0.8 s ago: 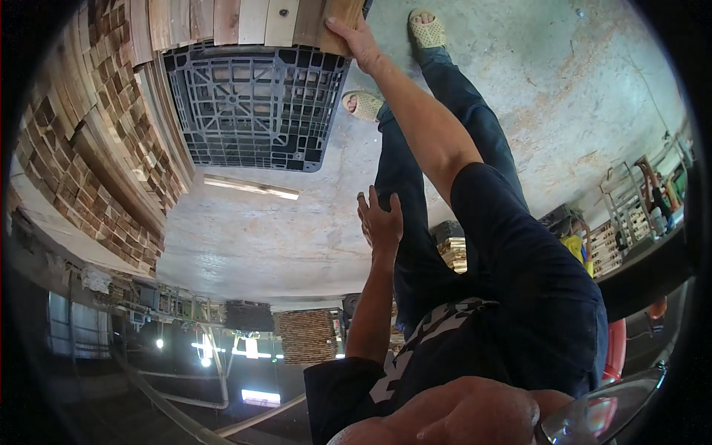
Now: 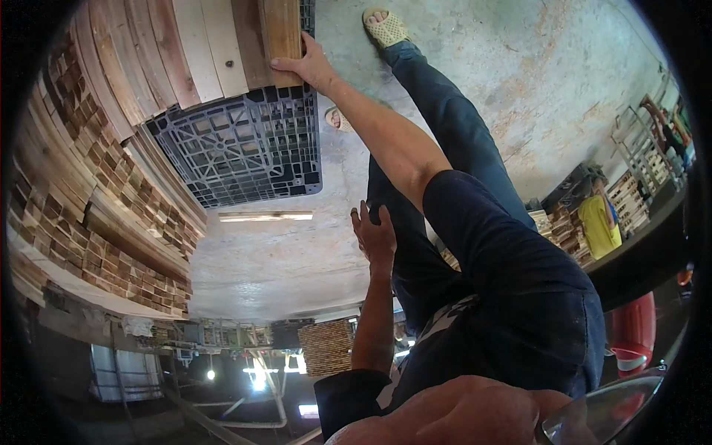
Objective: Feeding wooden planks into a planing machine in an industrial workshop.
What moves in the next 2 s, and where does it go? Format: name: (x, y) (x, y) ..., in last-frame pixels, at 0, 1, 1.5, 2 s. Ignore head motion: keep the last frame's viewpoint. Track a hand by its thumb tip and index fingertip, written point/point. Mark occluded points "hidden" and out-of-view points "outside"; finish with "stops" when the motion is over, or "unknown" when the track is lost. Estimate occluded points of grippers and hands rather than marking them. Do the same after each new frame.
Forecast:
bundle of wooden planks: (283, 39) outside (441, 190) (589, 398)
left hand: (383, 208)/(362, 202) (381, 195)/(357, 191) (376, 200)/(395, 171) outside/(638, 344)
right hand: (271, 65)/(295, 34) (284, 39)/(299, 2) (514, 243)/(467, 206) (595, 379)/(573, 349)

